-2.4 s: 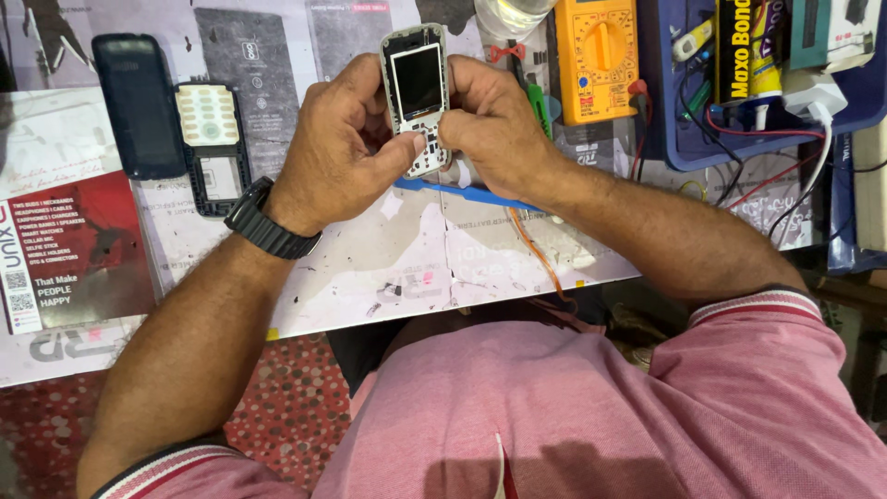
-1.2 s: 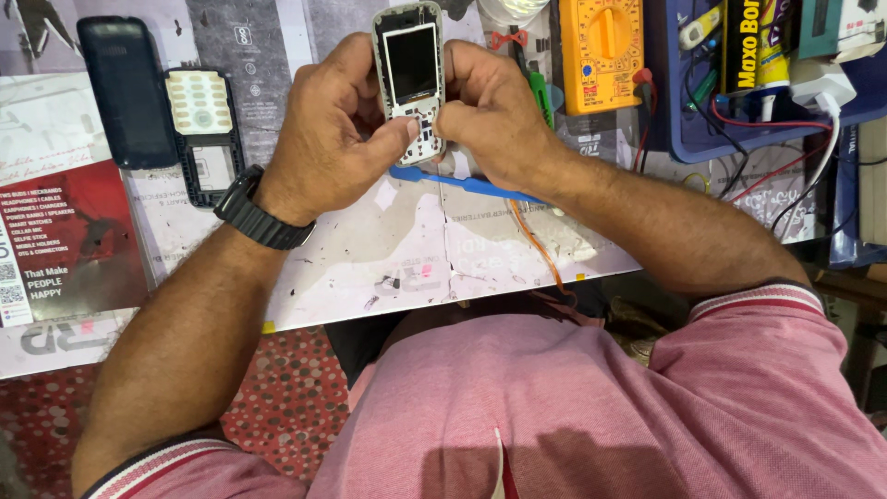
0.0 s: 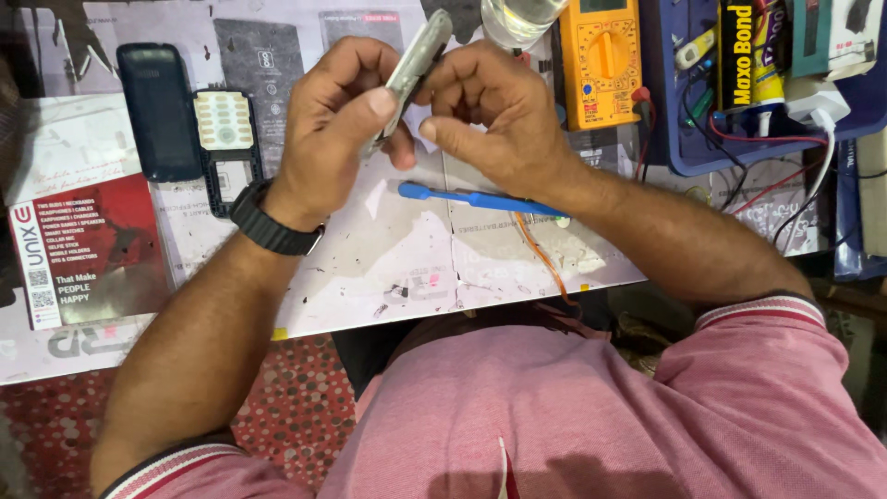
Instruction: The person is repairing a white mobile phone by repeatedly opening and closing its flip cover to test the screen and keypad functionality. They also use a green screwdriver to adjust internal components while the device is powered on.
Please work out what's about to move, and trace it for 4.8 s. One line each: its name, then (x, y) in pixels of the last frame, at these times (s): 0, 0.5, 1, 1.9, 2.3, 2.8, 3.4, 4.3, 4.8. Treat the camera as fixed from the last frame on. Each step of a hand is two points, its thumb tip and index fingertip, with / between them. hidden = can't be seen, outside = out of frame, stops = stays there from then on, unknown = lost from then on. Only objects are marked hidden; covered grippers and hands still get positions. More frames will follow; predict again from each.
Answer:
white mobile phone: (409, 78) (390, 78) (386, 96) (389, 99) (373, 102) (390, 92) (393, 80) (401, 74) (401, 81)
green screwdriver: hidden hidden (509, 189) (509, 189) (509, 189) (482, 147) (526, 85) (493, 54) (487, 63)
left hand: (386, 94)/(402, 74) (351, 77)/(396, 75) (350, 73)/(395, 80) (361, 83)/(397, 87) (356, 64)/(395, 77) (369, 55)/(405, 71) (352, 54)/(407, 59) (431, 110)/(384, 38) (413, 100)/(398, 33)
right hand: (428, 129)/(432, 89) (430, 148)/(422, 72) (434, 151)/(417, 81) (448, 126)/(448, 87) (521, 164)/(520, 135) (494, 155)/(480, 106) (512, 73)/(521, 36) (442, 63)/(453, 35) (441, 80)/(447, 68)

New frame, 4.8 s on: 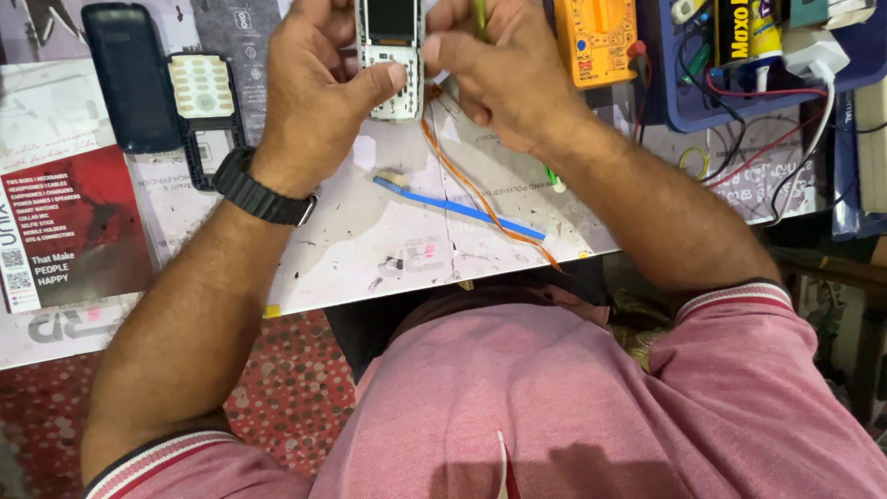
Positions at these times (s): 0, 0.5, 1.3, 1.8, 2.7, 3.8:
white mobile phone: (391, 49) (397, 53) (408, 57) (409, 58) (411, 40) (417, 51)
green screwdriver: (480, 18) (463, 33) stops
left hand: (404, 70)/outside (400, 74)/(382, 5) (414, 83)/(398, 27) (412, 87)/(400, 15) (407, 81)/(387, 10) (414, 84)/(386, 11)
right hand: (433, 47)/(439, 34) (426, 75)/(440, 69) (432, 74)/(446, 76) (433, 71)/(442, 75) (433, 83)/(428, 78) (432, 78)/(426, 77)

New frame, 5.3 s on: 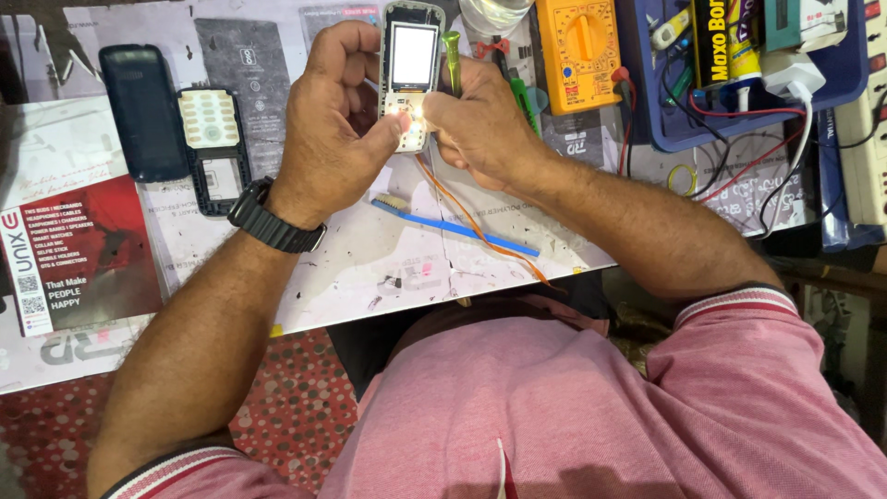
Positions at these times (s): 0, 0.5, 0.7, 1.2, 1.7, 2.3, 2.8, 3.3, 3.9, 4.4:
white mobile phone: (410, 79) (390, 75) (359, 64) (369, 77) (385, 84) (390, 86) stops
green screwdriver: (453, 64) (460, 44) (469, 82) (465, 165) stops
left hand: (407, 114)/(381, 39) (390, 104)/(363, 40) (379, 83)/(351, 38) (381, 105)/(357, 29) (387, 112)/(379, 49) (385, 110)/(388, 45) (381, 110)/(388, 47) (392, 116)/(390, 50) stops
right hand: (421, 102)/(412, 95) (450, 83)/(452, 95) (463, 106)/(507, 113) (451, 88)/(479, 81) (426, 109)/(431, 29) (422, 110)/(427, 21) (421, 111)/(422, 32) (419, 111)/(422, 35) stops

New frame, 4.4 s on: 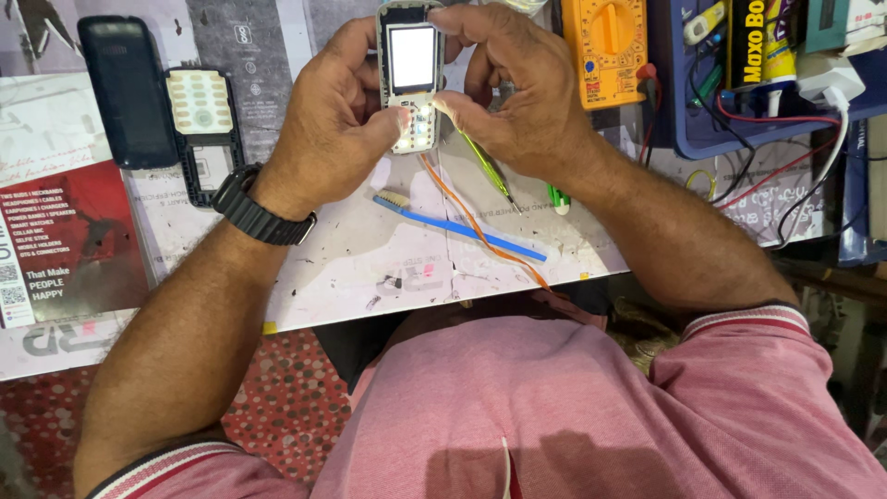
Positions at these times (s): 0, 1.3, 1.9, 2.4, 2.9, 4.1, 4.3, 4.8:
white mobile phone: (409, 78) (409, 80) (410, 84) (410, 85) (412, 90) (403, 94) stops
left hand: (414, 109)/(412, 32) (410, 110)/(410, 38) (411, 109)/(413, 43) (411, 111)/(411, 41) (417, 110)/(415, 46) (378, 67)/(401, 38) (379, 64)/(392, 61) (388, 77)/(394, 50)
right hand: (434, 101)/(444, 26) (435, 101)/(448, 42) (435, 101)/(447, 50) (436, 97)/(457, 51) (437, 96)/(454, 47) (445, 117)/(438, 102) (447, 118)/(441, 94) (427, 116)/(439, 61)

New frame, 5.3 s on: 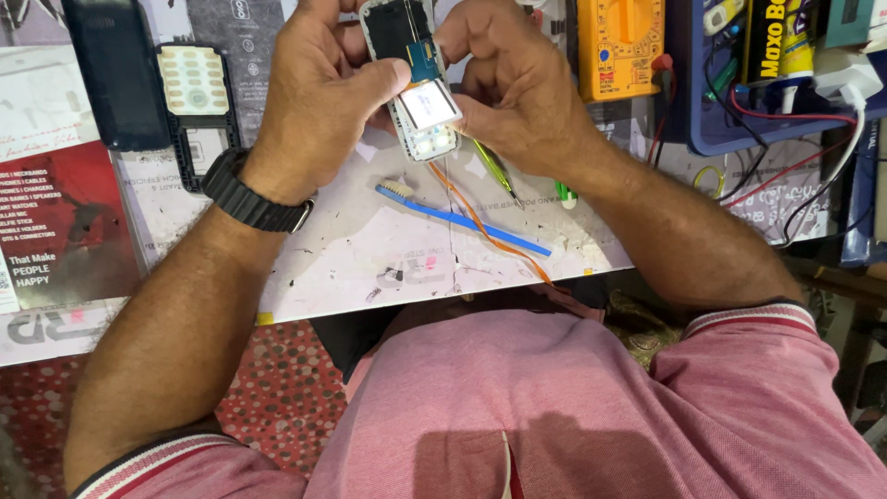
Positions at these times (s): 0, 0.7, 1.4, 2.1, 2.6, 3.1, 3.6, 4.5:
right hand: (434, 111)/(443, 54) (438, 101)/(439, 75) (438, 97)/(436, 74) (434, 95)/(433, 75) (434, 105)/(429, 62) (458, 70)/(434, 62) (466, 69)/(431, 57) (467, 67)/(432, 60)

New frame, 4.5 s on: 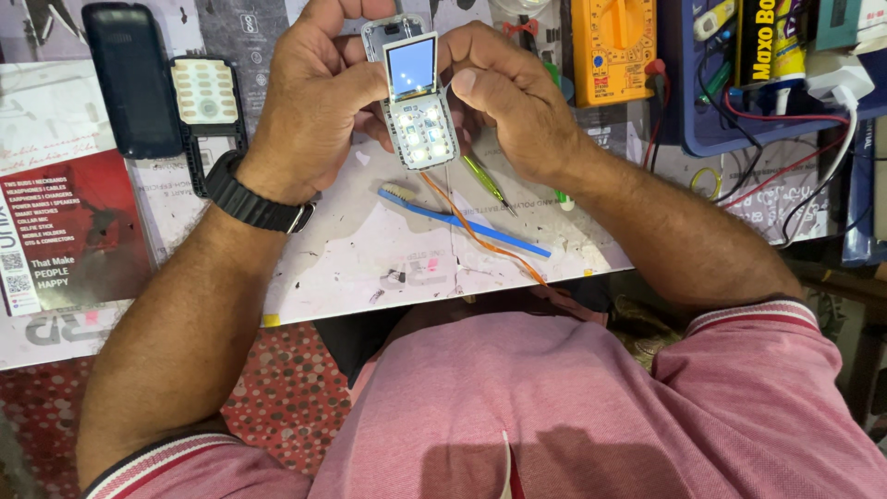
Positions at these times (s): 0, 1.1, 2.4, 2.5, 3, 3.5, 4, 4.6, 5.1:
white mobile phone: (410, 94) (411, 97) (413, 100) (413, 101) (414, 102) (407, 110) stops
left hand: (398, 67)/(394, 11) (402, 72)/(395, 10) (405, 80)/(395, 14) (405, 81)/(395, 14) (409, 87)/(398, 20) (405, 90)/(396, 25) (406, 80)/(391, 25) (406, 82)/(390, 29) (405, 78)/(388, 33)
right hand: (465, 78)/(431, 72) (435, 111)/(423, 82) (434, 124)/(432, 104) (434, 125)/(433, 104) (435, 128)/(443, 104) (446, 127)/(434, 92) (460, 115)/(433, 90) (446, 117)/(433, 99) (449, 106)/(432, 98)

